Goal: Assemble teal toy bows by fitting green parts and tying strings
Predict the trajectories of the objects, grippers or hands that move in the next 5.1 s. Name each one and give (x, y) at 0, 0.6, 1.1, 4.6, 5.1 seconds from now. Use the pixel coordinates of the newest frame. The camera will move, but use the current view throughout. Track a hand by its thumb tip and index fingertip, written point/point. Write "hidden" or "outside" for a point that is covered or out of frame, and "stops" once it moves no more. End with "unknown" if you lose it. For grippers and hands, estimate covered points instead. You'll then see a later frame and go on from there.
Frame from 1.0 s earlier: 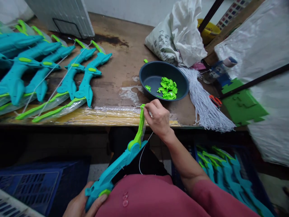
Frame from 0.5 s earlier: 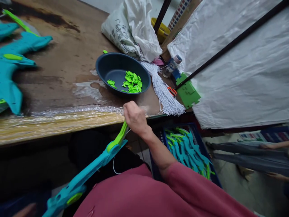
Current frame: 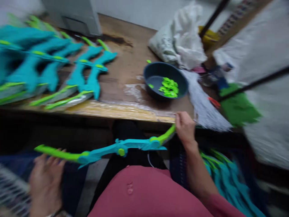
teal toy bow with green tips: (120, 148) (104, 184) (7, 210) outside hidden
white bow string: (149, 160) (136, 166) outside (91, 177) (111, 159)
right hand: (177, 115)/(173, 117) (81, 141)/(61, 147) unknown

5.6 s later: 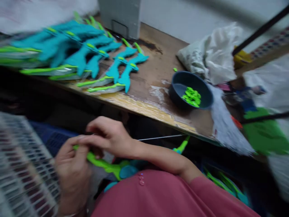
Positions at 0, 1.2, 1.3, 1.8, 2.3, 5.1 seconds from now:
white bow string: (154, 139) (152, 144) (151, 144) (147, 146) (148, 145) hidden
right hand: (76, 143)/(87, 141) (92, 135)/(93, 140) (91, 135)/(94, 139) (95, 141)/(92, 145) (95, 141)/(95, 142) unknown

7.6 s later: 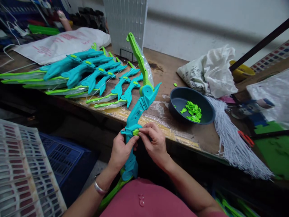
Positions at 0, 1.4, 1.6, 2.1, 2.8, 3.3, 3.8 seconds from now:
teal toy bow with green tips: (132, 130) (135, 131) (138, 129) (137, 120) (123, 125) (123, 131) (129, 134)
small green plastic cap: (136, 132) (136, 136) (139, 133) (139, 120) hidden hidden hidden
small green plastic cap: hidden hidden hidden hidden (190, 102) (130, 136) (132, 138)
left hand: (138, 135)/(134, 136) (136, 135)/(136, 142) (139, 131)/(138, 139) (140, 119)/(140, 125) (123, 121)/(129, 127) (118, 132)/(130, 144) (135, 143)/(131, 148)
right hand: (141, 132)/(139, 132) (137, 137)/(141, 136) (140, 134)/(144, 135) (173, 105)/(172, 108) (187, 102)/(186, 102) (134, 137)/(134, 136) (139, 138)/(135, 140)

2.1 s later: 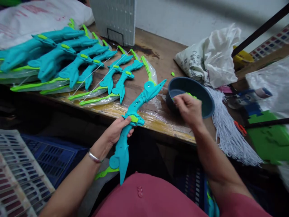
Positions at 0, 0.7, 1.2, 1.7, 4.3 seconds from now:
teal toy bow with green tips: (131, 119) (114, 127) (114, 137) (121, 139) (126, 152)
small green plastic cap: hidden (189, 94) (122, 143) (126, 147) (127, 156)
left hand: (134, 117)/(135, 124) (115, 122)/(122, 128) (106, 141)/(124, 150) (130, 151)/(126, 154) (128, 158)/(128, 148)
right hand: (172, 99)/(170, 103) (186, 94)/(184, 94) (127, 145)/(128, 143) (133, 146)/(129, 149) (220, 126)/(216, 131)

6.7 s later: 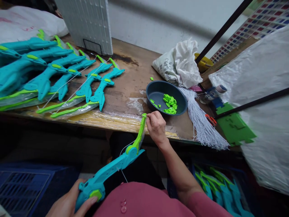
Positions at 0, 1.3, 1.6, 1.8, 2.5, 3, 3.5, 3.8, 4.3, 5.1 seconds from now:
teal toy bow with green tips: hidden (95, 186) (121, 158) (115, 162) outside outside outside outside outside outside
small green plastic cap: hidden (99, 191) (122, 162) hidden hidden hidden hidden hidden hidden hidden
white bow string: (121, 156) (120, 156) (143, 145) (134, 150) outside hidden hidden hidden hidden outside
right hand: (149, 116)/(146, 118) (152, 118)/(149, 119) (169, 118)/(168, 120) unknown

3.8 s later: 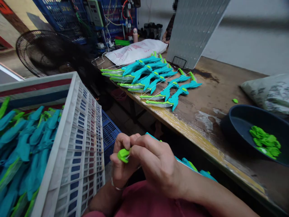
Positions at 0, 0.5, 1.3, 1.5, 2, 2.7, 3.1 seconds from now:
teal toy bow with green tips: (189, 165) (190, 164) (156, 173) (174, 181) (176, 175) (175, 172) (176, 172)
white bow string: (128, 157) (128, 157) (203, 168) (230, 181) (215, 167) (214, 165) (211, 164)
left hand: (113, 156)/(128, 150) (113, 156)/(128, 152) (130, 134)/(136, 139) (135, 132)/(137, 132) (144, 134)/(142, 136) (145, 132)/(145, 138) (146, 133)/(145, 137)
right hand: (130, 160)/(128, 159) (133, 158)/(133, 161) (134, 144)/(131, 142) (146, 136)/(141, 139) (146, 136)/(145, 138) (149, 134)/(147, 138) (148, 132)/(150, 136)

